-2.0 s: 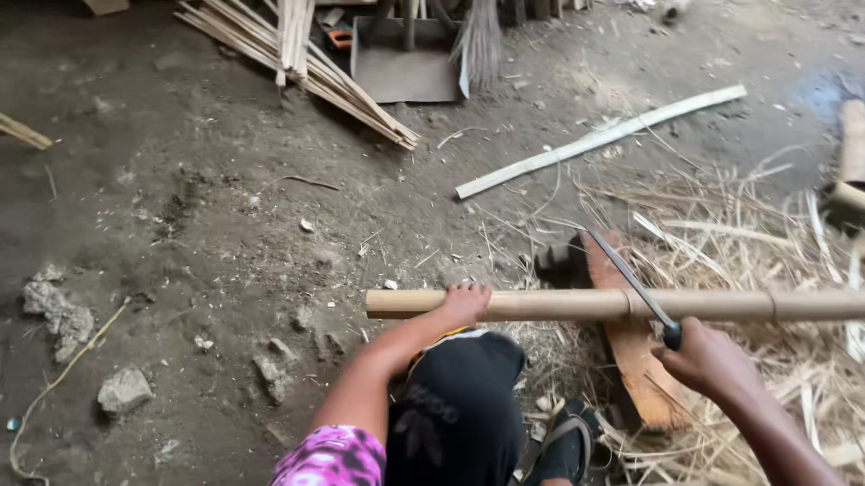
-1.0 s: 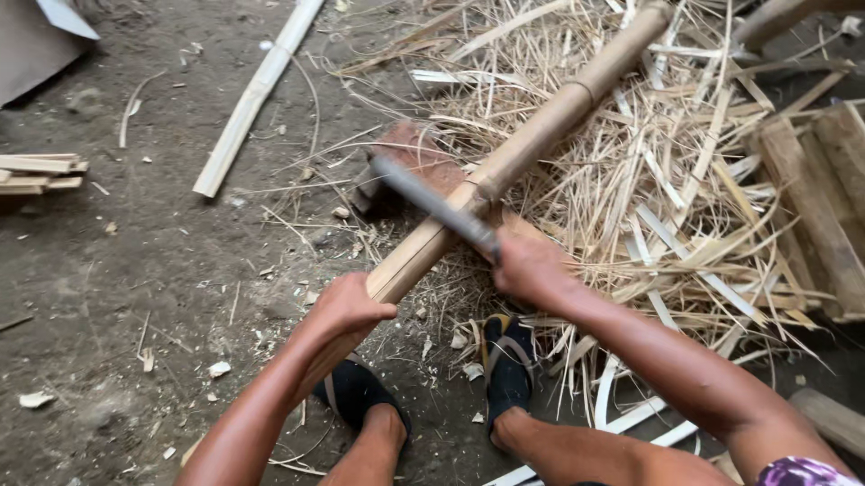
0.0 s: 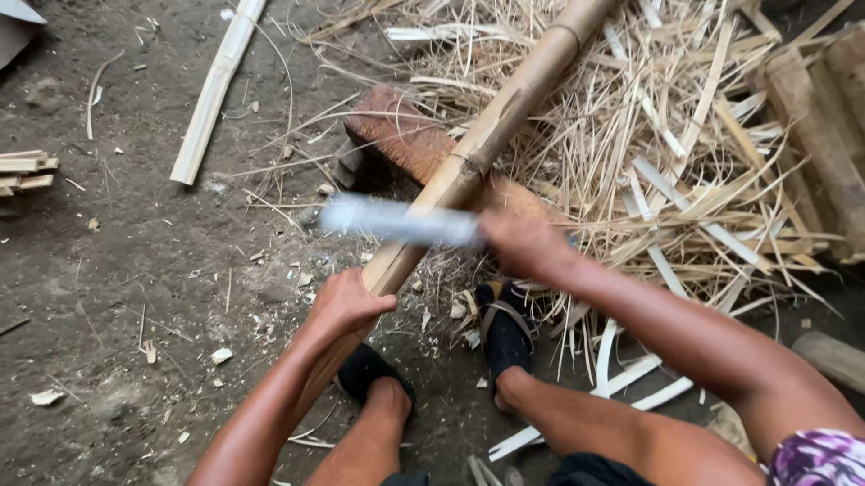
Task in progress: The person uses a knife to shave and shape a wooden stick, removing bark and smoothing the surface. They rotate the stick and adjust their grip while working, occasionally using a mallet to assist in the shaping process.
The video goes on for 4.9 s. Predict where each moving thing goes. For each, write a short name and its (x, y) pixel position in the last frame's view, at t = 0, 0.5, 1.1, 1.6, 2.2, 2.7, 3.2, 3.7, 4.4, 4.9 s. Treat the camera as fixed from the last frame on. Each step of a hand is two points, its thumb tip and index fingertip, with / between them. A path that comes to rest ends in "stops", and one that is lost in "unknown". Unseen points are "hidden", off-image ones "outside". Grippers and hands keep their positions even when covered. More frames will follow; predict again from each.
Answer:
long bamboo pole: (450, 186) (454, 184) (448, 195) (454, 201) (454, 199) (450, 197) (446, 194) (442, 204) (444, 181) (473, 172)
long steel knife: (412, 224) (496, 133) (475, 145) (553, 107) (425, 218) (399, 268) (431, 188) (539, 100) (559, 80) (448, 187)
left hand: (390, 304)/(368, 286) (391, 307)/(372, 294) (386, 301)/(376, 297) (388, 311)/(380, 305) (395, 311)/(374, 298) (396, 311)/(379, 307) (393, 316)/(383, 304) (368, 337)/(359, 317) (371, 306)/(351, 290) (403, 291)/(379, 273)
right hand: (499, 229)/(495, 231) (560, 187)/(550, 177) (524, 204)/(527, 210) (588, 171)/(587, 164) (508, 256)/(499, 246) (499, 263)/(488, 257) (509, 210)/(506, 220) (598, 162)/(594, 152) (585, 164)/(602, 159) (500, 226)/(505, 196)

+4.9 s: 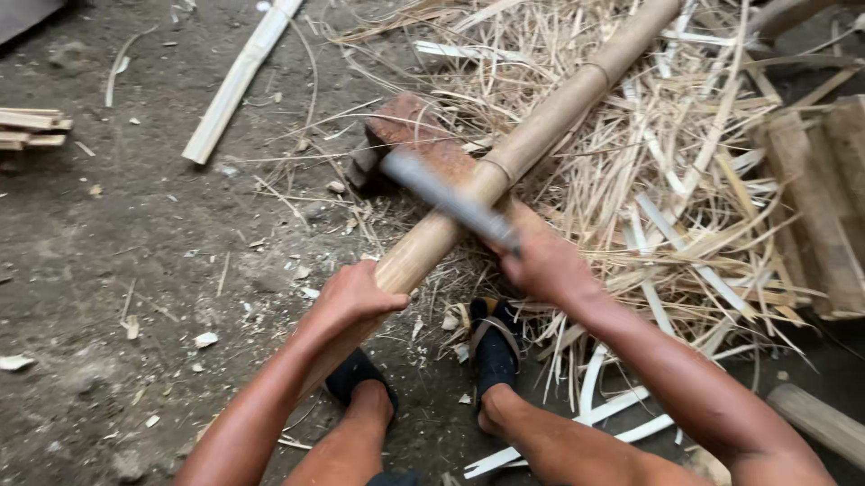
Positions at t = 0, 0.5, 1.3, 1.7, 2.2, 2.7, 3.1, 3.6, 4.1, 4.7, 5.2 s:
long bamboo pole: (480, 189) (480, 191) (456, 204) (460, 198) (451, 206) (462, 195) (464, 192) (449, 186) (455, 189) (470, 200) (484, 191)
long steel knife: (457, 204) (413, 254) (472, 165) (484, 150) (447, 181) (501, 155) (504, 137) (464, 153) (447, 187) (531, 154) (556, 140)
left hand: (397, 303)/(373, 281) (403, 301)/(375, 282) (403, 300)/(392, 285) (403, 295)/(389, 290) (403, 289)/(394, 294) (396, 301)/(370, 272) (395, 297)/(370, 269) (389, 292)/(374, 279) (388, 291)/(379, 289) (389, 302)/(361, 260) (394, 313)/(368, 283)
right hand: (505, 249)/(513, 221) (490, 274)/(499, 261) (521, 235)/(522, 225) (521, 220)/(534, 214) (515, 220)/(515, 214) (538, 238)/(538, 218) (529, 195)/(534, 190) (516, 222)/(522, 219) (523, 223)/(529, 224) (572, 213)/(581, 214) (574, 211)/(580, 213)

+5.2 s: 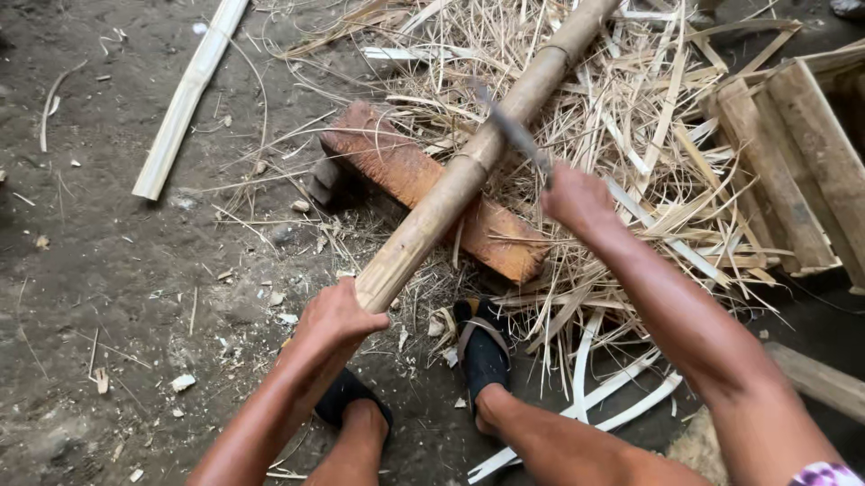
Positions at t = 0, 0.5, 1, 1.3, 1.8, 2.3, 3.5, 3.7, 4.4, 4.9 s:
long bamboo pole: (453, 189) (433, 199) (424, 200) (426, 201) (429, 195) (424, 190) (432, 203) stops
long steel knife: (515, 131) (450, 162) (439, 172) (490, 126) (483, 125) (476, 122) (460, 154) (396, 252) (505, 117) (477, 146)
left hand: (380, 322)/(351, 296) (377, 322)/(370, 300) (366, 319)/(359, 304) (366, 319)/(361, 314) (362, 318)/(362, 314) (356, 309)/(361, 322) (370, 329)/(338, 304) (366, 328)/(338, 308) (366, 326)/(358, 303) (373, 340)/(350, 313)
right hand: (542, 197)/(549, 198) (505, 218)/(510, 217) (510, 217)/(514, 215) (522, 181)/(527, 185) (515, 193)/(524, 187) (522, 197)/(509, 153) (502, 215)/(510, 210) (481, 248)/(486, 253) (541, 175)/(555, 170) (523, 201)/(526, 201)

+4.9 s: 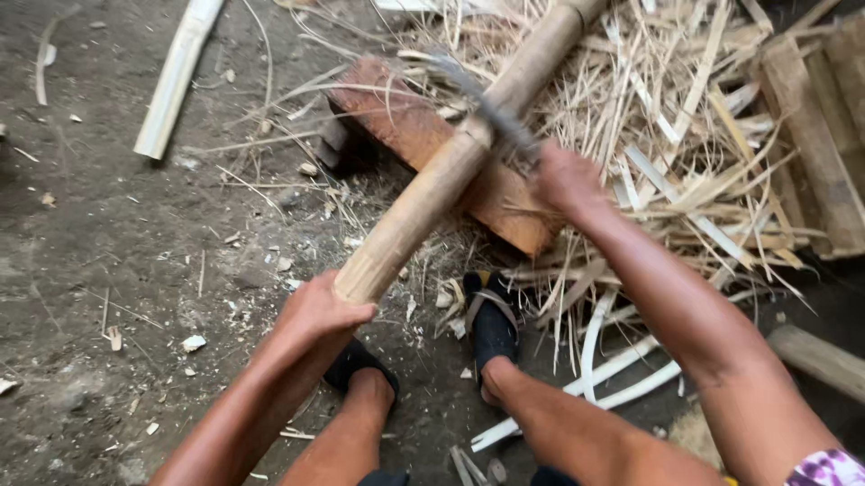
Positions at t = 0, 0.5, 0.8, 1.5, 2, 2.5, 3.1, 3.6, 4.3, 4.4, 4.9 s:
long bamboo pole: (446, 173) (444, 171) (443, 167) (421, 174) (374, 213) (388, 214) (396, 215) (404, 210) (393, 217) (396, 215) (395, 223)
long steel knife: (492, 111) (500, 94) (384, 236) (475, 141) (474, 109) (451, 119) (423, 160) (475, 131) (499, 83) (488, 83) (480, 125)
left hand: (374, 312)/(351, 283) (365, 311)/(337, 283) (363, 301)/(327, 277) (404, 220)/(393, 168) (359, 263)/(325, 221) (371, 279)/(348, 254) (377, 273)/(351, 247) (375, 278)/(346, 260) (380, 277)/(351, 251) (382, 277)/(351, 250) (378, 282)/(346, 258)
right hand: (537, 173)/(540, 172) (539, 163)/(542, 162) (480, 241)/(481, 240) (541, 192)/(552, 190) (527, 171)/(542, 169) (511, 170)/(516, 167) (482, 196)/(495, 191) (539, 195)/(539, 203) (549, 147)/(555, 150) (541, 154)/(547, 152) (532, 194)/(538, 192)

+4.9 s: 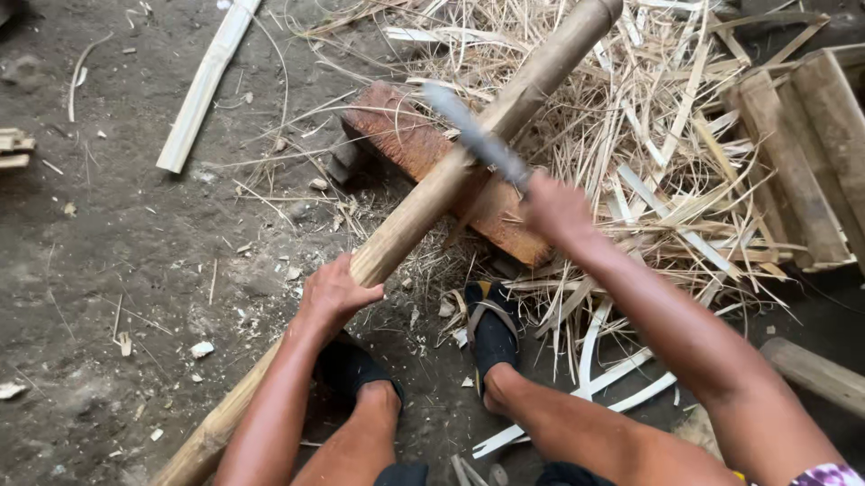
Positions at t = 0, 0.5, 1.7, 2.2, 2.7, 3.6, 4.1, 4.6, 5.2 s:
long bamboo pole: (399, 232) (395, 243) (396, 227) (391, 235) (390, 231) (381, 228) (382, 223) (398, 223) (400, 223)
long steel knife: (482, 140) (417, 223) (537, 101) (482, 131) (551, 69) (485, 112) (545, 75) (451, 190) (517, 107)
left hand: (381, 290)/(350, 266) (378, 293)/(350, 264) (376, 299)/(351, 267) (377, 291)/(344, 264) (376, 289)/(344, 269) (376, 285)/(344, 264) (373, 281)/(340, 251) (381, 280)/(350, 254) (380, 273)/(351, 251)
right hand: (531, 207)/(537, 206) (500, 221)/(506, 223) (602, 160)/(618, 147) (527, 195)/(532, 172) (574, 147)/(585, 151) (540, 189)/(544, 180) (588, 153)/(600, 156) (525, 219)/(538, 208) (539, 174)/(557, 174)

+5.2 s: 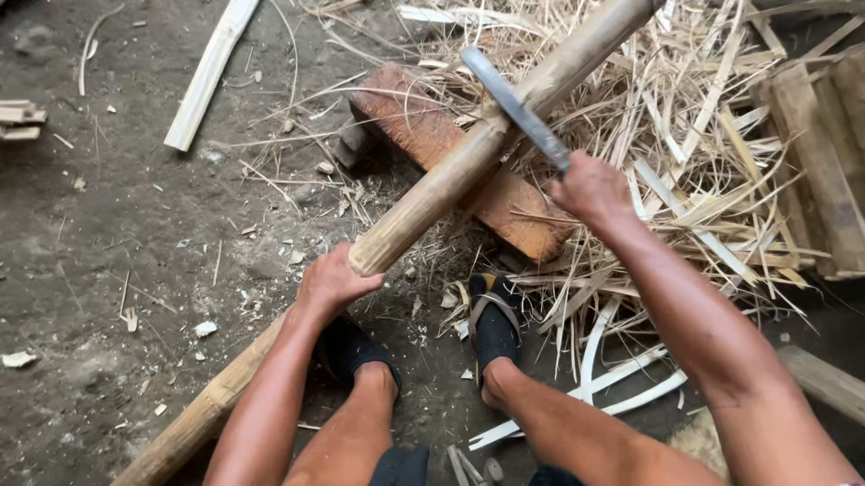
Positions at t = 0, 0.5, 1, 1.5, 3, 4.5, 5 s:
long steel knife: (520, 113) (470, 132) (568, 93) (482, 140) (440, 218) (422, 259) (447, 197)
left hand: (377, 275)/(349, 252) (377, 275)/(362, 255) (377, 276)/(338, 244) (383, 283)/(351, 263) (373, 275)/(364, 255) (376, 290)/(352, 270) (369, 286)/(354, 257)
right hand: (540, 182)/(559, 182) (532, 200)/(543, 196) (599, 178)/(614, 176) (523, 208)/(533, 209) (527, 216)/(517, 197) (523, 242)/(531, 238) (531, 238)/(530, 232)

